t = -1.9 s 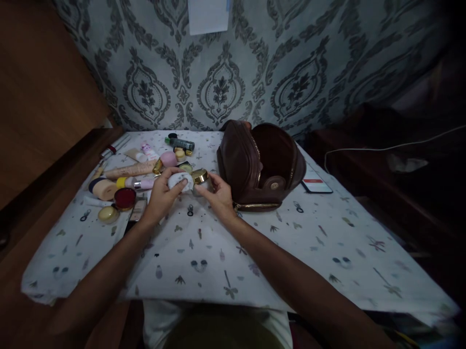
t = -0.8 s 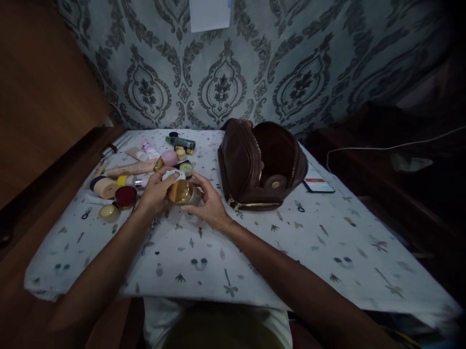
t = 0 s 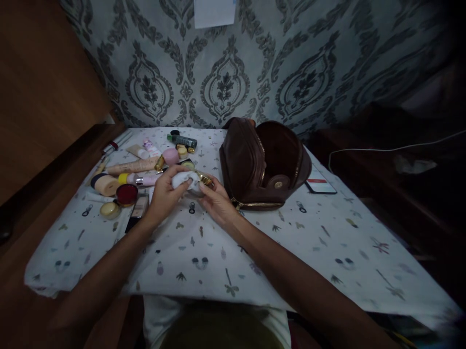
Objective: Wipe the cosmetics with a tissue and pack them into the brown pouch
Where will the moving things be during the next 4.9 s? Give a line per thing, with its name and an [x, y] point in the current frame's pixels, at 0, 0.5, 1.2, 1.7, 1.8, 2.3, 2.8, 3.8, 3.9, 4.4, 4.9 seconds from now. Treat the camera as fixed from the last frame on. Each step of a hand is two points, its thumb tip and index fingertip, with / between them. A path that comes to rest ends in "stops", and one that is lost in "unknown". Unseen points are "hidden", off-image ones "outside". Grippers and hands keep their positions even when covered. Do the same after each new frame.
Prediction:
white tissue: [185, 179] [182, 179] [192, 188] [186, 181] [186, 181] [186, 182] [186, 181] [187, 183] stops
left hand: [192, 180]/[190, 173] [191, 179]/[189, 173] [198, 187]/[200, 180] [193, 180]/[191, 176] [193, 181]/[191, 177] [193, 181]/[191, 176] [193, 181]/[190, 176] [195, 182]/[193, 177] stops
right hand: [200, 183]/[202, 174] [206, 178]/[198, 176] [209, 172]/[208, 170] [211, 173]/[208, 172] [211, 173]/[208, 171] [214, 170]/[204, 170] [215, 170]/[203, 172] [210, 172]/[204, 173] [210, 172]/[204, 173] [214, 169]/[206, 170] [216, 173]/[205, 174]

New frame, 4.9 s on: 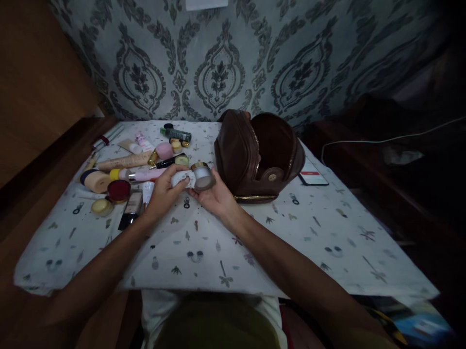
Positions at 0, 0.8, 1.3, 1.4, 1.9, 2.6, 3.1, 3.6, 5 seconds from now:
frosted jar with gold lid: [202, 175] [195, 180] [196, 175] [196, 175] [196, 175] [191, 180] [197, 180] [210, 170] hidden
white tissue: [183, 178] [175, 173] [172, 171] [173, 172] [177, 173] [173, 172] [190, 180] [181, 186] [195, 196]
left hand: [189, 178]/[189, 173] [181, 172]/[179, 166] [180, 168]/[175, 165] [181, 169]/[176, 166] [184, 174]/[182, 167] [180, 170]/[181, 163] [188, 188]/[201, 181] [183, 189]/[196, 181] [190, 195]/[203, 192]
right hand: [210, 167]/[199, 168] [203, 165]/[195, 168] [207, 166]/[194, 165] [206, 168]/[196, 163] [202, 165]/[200, 168] [192, 176]/[193, 166] [202, 166]/[198, 171] [222, 147]/[210, 161] [267, 168]/[255, 160]

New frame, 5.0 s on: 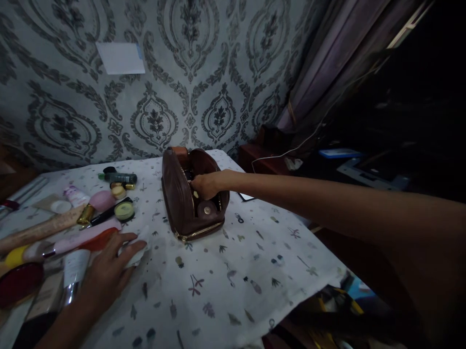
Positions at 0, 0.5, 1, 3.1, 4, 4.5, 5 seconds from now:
white tissue: [133, 254] [136, 254] [136, 254] [143, 251] [131, 242] [117, 241] [102, 239]

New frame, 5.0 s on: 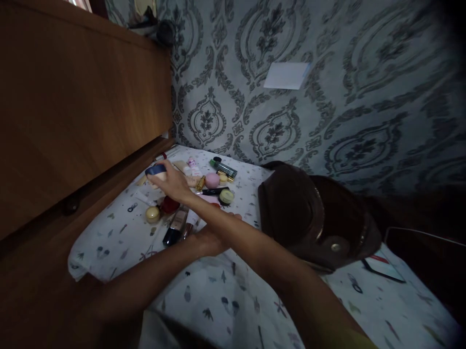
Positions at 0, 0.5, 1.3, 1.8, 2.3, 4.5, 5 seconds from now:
white tissue: [227, 211] [222, 203] [241, 217] [229, 214] [226, 215] [237, 216] [239, 218]
beige jar with navy lid: [157, 174] [244, 208] [232, 227] [239, 225] [237, 226] [242, 228] [236, 223]
left hand: [236, 229]/[237, 230] [234, 204]/[226, 195] [246, 216]/[243, 216] [231, 202]/[228, 204] [231, 203]/[227, 204] [247, 213]/[243, 212] [243, 206]/[239, 215]
right hand: [147, 175]/[155, 166] [248, 213]/[248, 197] [230, 236]/[237, 218] [241, 233]/[249, 214] [238, 238]/[245, 210] [243, 239]/[258, 217] [244, 244]/[251, 210]

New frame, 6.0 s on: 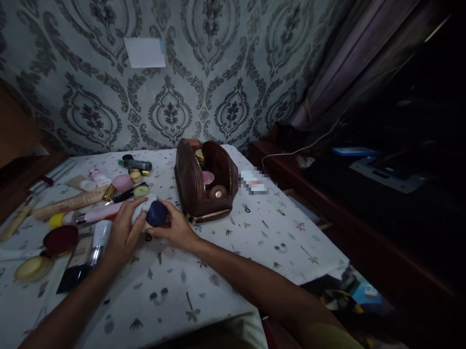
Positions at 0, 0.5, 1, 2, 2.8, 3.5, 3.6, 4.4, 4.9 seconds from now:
white tissue: [141, 210] [137, 214] [141, 201] [133, 210] [143, 208] [150, 210] [148, 209] [154, 210] [142, 209]
left hand: [144, 212]/[147, 199] [142, 212]/[143, 208] [143, 203]/[146, 191] [138, 204]/[144, 202] [146, 210]/[150, 198] [160, 221]/[154, 199] [159, 220]/[152, 198] [159, 220]/[156, 198] [153, 212]/[148, 200]
right hand: [143, 235]/[153, 202] [142, 232]/[158, 211] [151, 221]/[157, 202] [147, 222]/[154, 206] [152, 222]/[157, 196] [162, 204]/[159, 212] [163, 203]/[158, 212] [166, 199]/[162, 206] [162, 206]/[167, 201]

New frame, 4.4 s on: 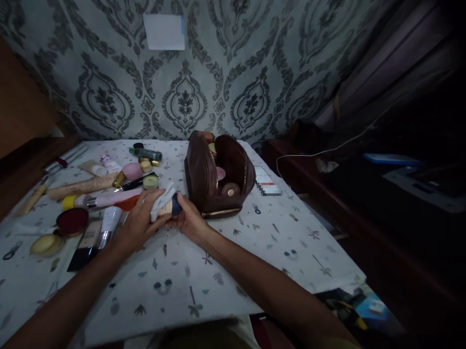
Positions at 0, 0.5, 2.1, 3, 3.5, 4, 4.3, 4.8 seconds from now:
white tissue: [162, 202] [151, 200] hidden hidden [166, 207] [206, 207] [204, 209] [189, 230]
beige jar with navy lid: [171, 206] [168, 200] [167, 214] [172, 210] [194, 194] [234, 136] [219, 150] hidden
left hand: [167, 213]/[165, 190] [161, 204]/[157, 191] unknown
right hand: [176, 192]/[171, 199] [172, 200]/[177, 194] [165, 230]/[165, 198] [169, 225]/[168, 191] [193, 209]/[199, 170] [231, 140]/[240, 122] [219, 162]/[217, 143] [222, 168]/[214, 156]

